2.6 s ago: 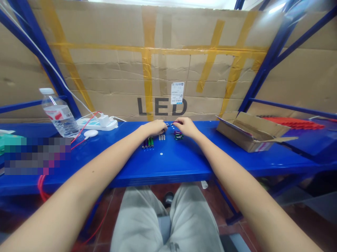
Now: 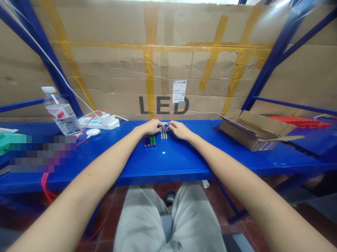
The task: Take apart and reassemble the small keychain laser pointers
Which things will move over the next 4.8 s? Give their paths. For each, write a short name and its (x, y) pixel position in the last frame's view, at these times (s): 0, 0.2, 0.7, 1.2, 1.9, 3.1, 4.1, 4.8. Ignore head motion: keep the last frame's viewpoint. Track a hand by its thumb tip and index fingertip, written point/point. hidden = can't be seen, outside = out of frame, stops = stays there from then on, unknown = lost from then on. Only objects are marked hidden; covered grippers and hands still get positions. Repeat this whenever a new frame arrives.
purple laser pointer body: (162, 128) (162, 128) (161, 128) (163, 124) (168, 122) (169, 120) (155, 116) hidden
purple end cap with keychain clip: (168, 127) (169, 127) (169, 127) (170, 124) (172, 122) (173, 121) (181, 119) (178, 126)
left hand: (160, 131)/(164, 131) (161, 131)/(163, 132) (160, 131)/(163, 133) (164, 127)/(166, 126) (169, 120)/(169, 119) (171, 122)/(171, 122) (159, 120)/(158, 118) (138, 137)/(139, 138)
right hand: (169, 125)/(170, 129) (169, 125)/(170, 130) (169, 125)/(170, 130) (170, 123)/(170, 127) (171, 124)/(166, 116) (173, 121)/(166, 122) (180, 120)/(177, 119) (177, 127)/(175, 126)

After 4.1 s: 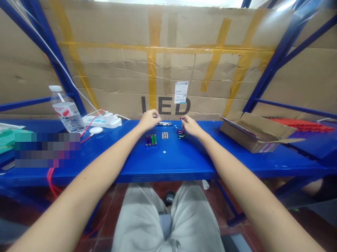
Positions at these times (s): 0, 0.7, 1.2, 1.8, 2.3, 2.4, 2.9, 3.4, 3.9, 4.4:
purple laser pointer body: (157, 116) hidden hidden hidden (139, 143) (140, 143) (141, 142) stops
purple end cap with keychain clip: (182, 120) (179, 126) stops
left hand: (161, 120)/(159, 118) (140, 137)/(140, 137) (143, 137)/(143, 136) (136, 141)/(136, 140) (143, 143)/(143, 138) (143, 143)/(144, 139) (142, 141)/(145, 134) (143, 141)/(146, 138) (142, 139)/(144, 139) (143, 138)/(143, 137)
right hand: (181, 121)/(178, 119) (178, 128)/(176, 126) (178, 129)/(176, 127) (181, 127)/(177, 125) (181, 128)/(177, 125) stops

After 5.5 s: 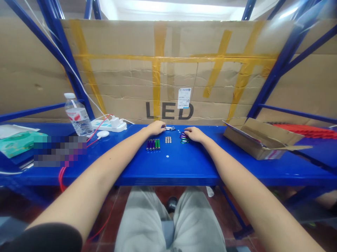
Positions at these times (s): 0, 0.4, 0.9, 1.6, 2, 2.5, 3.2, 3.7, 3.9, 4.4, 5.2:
black end cap with keychain clip: (173, 130) (170, 130) (177, 126) stops
left hand: (165, 129)/(166, 128) (163, 129)/(163, 129) (171, 126)/(174, 126) (170, 129)/(170, 132) (171, 127)/(168, 134) (172, 126)/(172, 129) (168, 132)/(169, 133) (168, 133)/(169, 137) (168, 133)/(169, 136) (166, 133)/(169, 135) (163, 132)/(166, 132)
right hand: (185, 131)/(183, 130) (183, 128)/(182, 127) (175, 129)/(176, 127) (174, 130)/(175, 132) (175, 129)/(177, 133) (176, 128)/(174, 129) (180, 127)/(181, 131) (180, 127)/(181, 132) (180, 128)/(181, 132) (180, 128)/(182, 132) (178, 128)/(178, 132)

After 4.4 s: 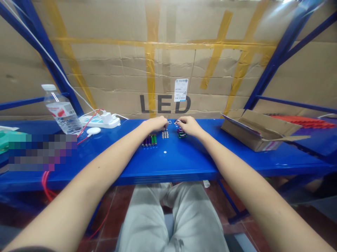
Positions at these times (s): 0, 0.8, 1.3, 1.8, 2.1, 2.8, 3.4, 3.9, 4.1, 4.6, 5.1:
black laser pointer body: (166, 125) (161, 124) (163, 127) (163, 126) (154, 118) (139, 141) stops
black end cap with keychain clip: (177, 122) (175, 122) (171, 123) (171, 122) (176, 121) (178, 121) (177, 121) (169, 124) stops
left hand: (163, 128)/(165, 130) (159, 127)/(162, 127) (163, 129)/(165, 129) (163, 128)/(164, 129) (153, 120)/(154, 119) (141, 140)/(139, 139) (141, 134)/(142, 133) (169, 127)/(168, 125) (166, 126)/(166, 125) stops
right hand: (177, 122)/(179, 127) (175, 123)/(174, 126) (170, 124)/(170, 127) (172, 123)/(171, 127) (175, 121)/(176, 126) (176, 121)/(181, 126) (176, 122)/(180, 127) (166, 127)/(170, 132) (168, 124)/(169, 127) (171, 124)/(172, 124) (172, 125)/(175, 122)

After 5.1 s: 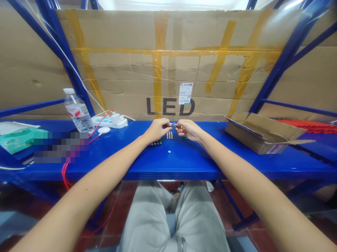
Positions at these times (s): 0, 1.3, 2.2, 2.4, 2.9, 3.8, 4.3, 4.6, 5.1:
silver laser pointer body: (169, 123) (169, 123) (169, 123) (169, 123) (169, 123) (167, 122) (162, 118) (168, 123) (168, 124)
black end cap with keychain clip: (174, 125) (176, 129) (188, 127) (189, 129) (189, 131) hidden hidden hidden hidden
left hand: (171, 128)/(170, 129) (168, 124)/(167, 126) (145, 134)/(147, 135) (146, 134)/(148, 135) (145, 133)/(148, 135) (145, 127)/(149, 128) (162, 123)/(164, 118) (171, 126)/(171, 125) (170, 127)/(170, 125)
right hand: (176, 126)/(179, 124) (175, 129)/(178, 130) (189, 126)/(188, 126) (192, 128)/(191, 129) (190, 131)/(191, 132) (176, 124)/(173, 123) (171, 123)/(170, 124) (171, 126)/(171, 127) (168, 123)/(172, 124)

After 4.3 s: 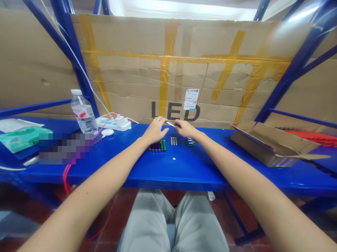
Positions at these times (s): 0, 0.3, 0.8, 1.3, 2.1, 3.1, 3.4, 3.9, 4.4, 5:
silver laser pointer body: (170, 124) (177, 130) (177, 132) (177, 132) (175, 133) (167, 130) (175, 129) (179, 132) stops
silver end cap with keychain clip: (176, 127) (176, 128) (178, 130) (178, 131) (176, 130) (181, 127) (183, 127) stops
left hand: (166, 128)/(168, 123) (176, 131)/(176, 130) (175, 133)/(174, 130) (173, 133)/(174, 133) (173, 132)/(173, 135) (167, 129)/(166, 130) (170, 130)/(172, 132) (172, 133)/(174, 135) stops
right hand: (175, 127)/(175, 129) (176, 132)/(175, 132) (173, 129)/(177, 129) (176, 133)/(180, 136) (177, 129)/(173, 132) (181, 128)/(180, 130) (183, 127)/(182, 130) stops

